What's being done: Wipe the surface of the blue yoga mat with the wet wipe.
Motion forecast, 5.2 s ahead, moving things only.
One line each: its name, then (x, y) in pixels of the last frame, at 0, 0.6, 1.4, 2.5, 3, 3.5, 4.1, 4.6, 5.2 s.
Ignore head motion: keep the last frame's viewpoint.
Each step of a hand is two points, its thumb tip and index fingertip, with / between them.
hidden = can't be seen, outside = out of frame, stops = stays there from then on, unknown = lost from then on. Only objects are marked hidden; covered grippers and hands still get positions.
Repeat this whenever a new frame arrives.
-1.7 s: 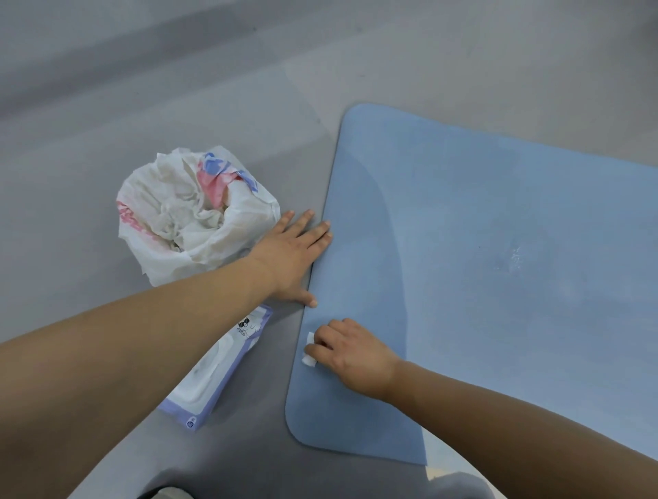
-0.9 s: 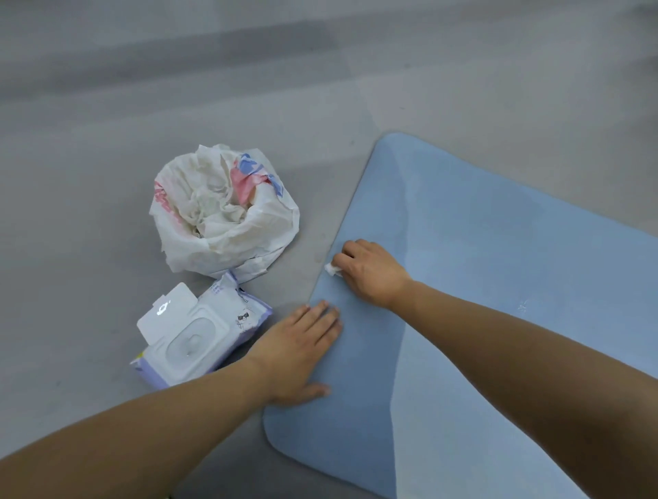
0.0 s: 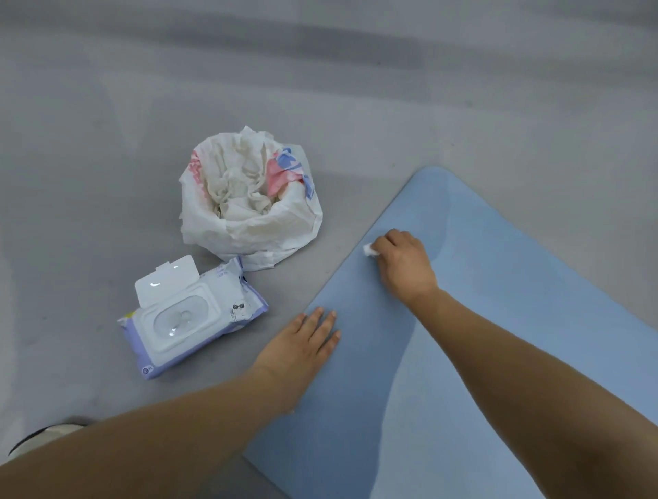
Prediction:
white wet wipe: (369, 250) (380, 245) (406, 210) (380, 232) (409, 198) (438, 176) (430, 172) (429, 175) (415, 201)
left hand: (300, 395)/(339, 323) (303, 390)/(349, 312) (317, 370)/(369, 291) (336, 333)/(375, 288) (370, 303)/(403, 236) (382, 281)/(402, 234) (379, 288)/(402, 235) (369, 301)/(402, 236) (370, 306)/(404, 235)
right hand: (389, 256)/(381, 252) (394, 252)/(388, 245) (418, 218)/(412, 214) (396, 238)/(388, 233) (426, 201)/(421, 201) (452, 180)/(445, 176) (448, 178)/(439, 176) (447, 180)/(438, 179) (429, 206)/(421, 203)

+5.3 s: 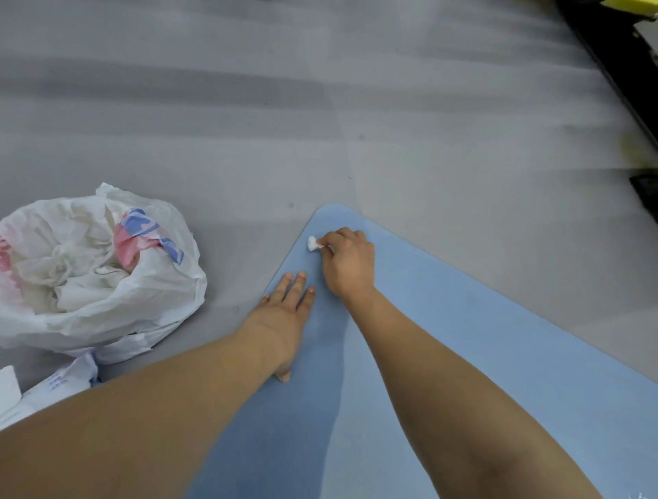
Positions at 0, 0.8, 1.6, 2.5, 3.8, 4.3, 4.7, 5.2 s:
white wet wipe: (314, 244) (375, 324) (528, 342) (475, 316) (490, 343) (470, 292) (457, 283) (418, 255)
left hand: (284, 370)/(311, 280) (362, 335)/(352, 309) (505, 357)/(503, 343) (473, 309)/(463, 299) (455, 303)/(432, 292) (375, 334)/(401, 254) (372, 315)/(402, 255) (374, 316)/(403, 254)
right hand: (328, 247)/(322, 245) (381, 332)/(387, 329) (538, 349)/(506, 364) (496, 302)/(484, 305) (497, 346)/(490, 337) (474, 304)/(471, 302) (451, 280)/(460, 284) (420, 264)/(419, 262)

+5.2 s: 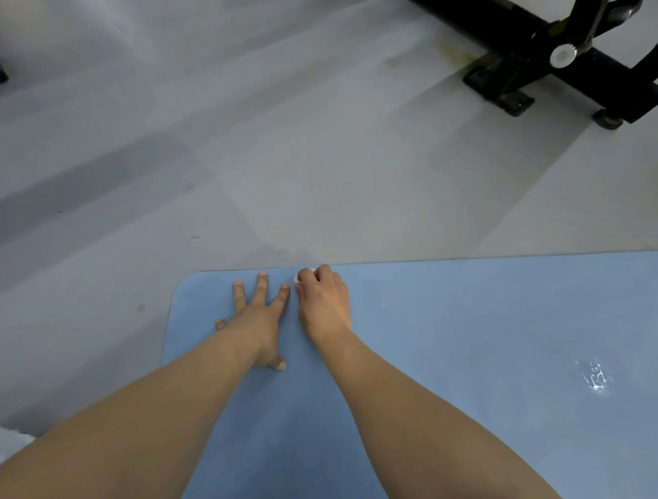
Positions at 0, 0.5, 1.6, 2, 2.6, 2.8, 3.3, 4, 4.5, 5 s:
white wet wipe: (299, 278) (406, 269) (417, 269) (327, 286) (334, 298) (325, 307) (390, 296) (455, 318) (352, 351) (396, 365)
left hand: (284, 369)/(285, 285) (284, 369)/(286, 284) (284, 370)/(286, 284) (283, 370)/(285, 282) (283, 371)/(284, 282) (284, 371)/(284, 281) (284, 370)/(285, 281) (285, 368)/(282, 281) (283, 361)/(303, 324) (297, 456)/(299, 336)
right hand: (305, 286)/(305, 284) (413, 274)/(410, 276) (425, 284)/(419, 279) (337, 297)/(336, 298) (341, 324)/(337, 313) (340, 326)/(331, 315) (397, 305)/(393, 305) (462, 330)/(458, 325) (358, 360)/(361, 363) (397, 378)/(393, 381)

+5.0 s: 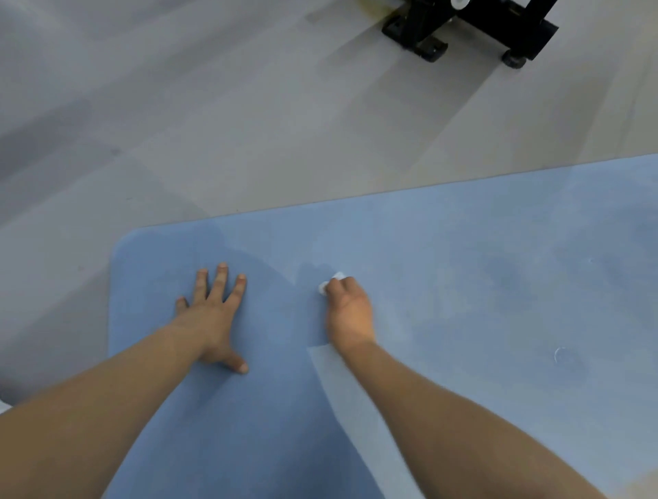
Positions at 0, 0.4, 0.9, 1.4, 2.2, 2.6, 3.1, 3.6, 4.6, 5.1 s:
white wet wipe: (329, 283) (318, 296) (325, 316) (382, 313) (396, 331) (305, 377) (423, 354) (309, 419) (457, 403) (304, 479)
left hand: (248, 368)/(240, 272) (249, 364)/(255, 312) (262, 417)/(258, 326) (256, 416)/(257, 326) (269, 431)/(273, 348) (253, 450)/(277, 350) (252, 443)/(288, 354) (255, 424)/(291, 371) (283, 419)/(319, 403) (294, 449)/(325, 407)
right hand: (331, 292)/(329, 297) (326, 310)/(319, 306) (330, 330)/(324, 329) (395, 328)/(388, 321) (409, 340)/(402, 332) (310, 397)/(305, 392) (435, 380)/(431, 367) (317, 442)/(312, 426) (466, 424)/(463, 415) outside

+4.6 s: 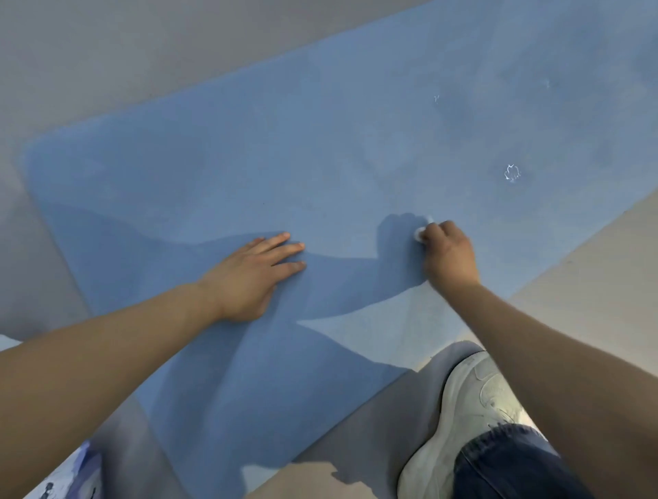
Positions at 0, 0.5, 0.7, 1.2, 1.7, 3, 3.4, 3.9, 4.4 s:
white wet wipe: (422, 233) (301, 321) (392, 272) (307, 350) (440, 272) (371, 326) (392, 319) (436, 309) (399, 326)
left hand: (269, 282)/(299, 264) (286, 303)/(305, 265) (288, 311)/(311, 265) (311, 296)/(323, 266) (322, 312)/(339, 275) (328, 314)/(351, 278) (339, 340)/(365, 293) (342, 343)/(370, 301) (391, 314)/(407, 259)
right hand: (431, 246)/(428, 241) (314, 342)/(306, 338) (406, 279)/(395, 272) (317, 372)/(313, 370) (459, 285)/(456, 281) (391, 337)/(386, 332) (410, 332)/(404, 322) (455, 322)/(448, 311) (420, 335)/(410, 330)

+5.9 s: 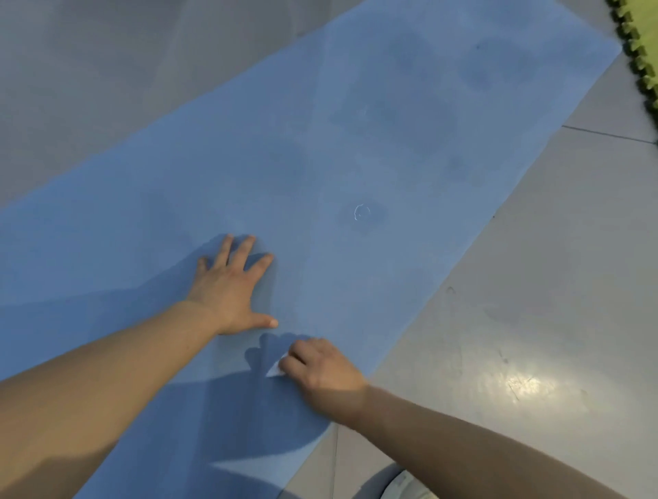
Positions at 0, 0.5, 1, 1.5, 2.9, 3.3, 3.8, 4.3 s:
white wet wipe: (277, 368) (360, 234) (340, 231) (278, 249) (247, 233) (316, 178) (195, 237) (260, 174)
left hand: (279, 321)/(271, 249) (256, 321)/(261, 243) (254, 322)/(247, 237) (254, 324)/(248, 237) (219, 289)/(178, 217) (197, 284)/(178, 220) (199, 287)/(168, 215) (199, 287)/(167, 216)
right hand: (299, 368)/(291, 368) (370, 243)/(369, 245) (357, 238)/(348, 232) (290, 254)/(289, 255) (259, 239)/(261, 242) (328, 179)/(329, 182) (210, 242)/(207, 243) (265, 180)/(266, 184)

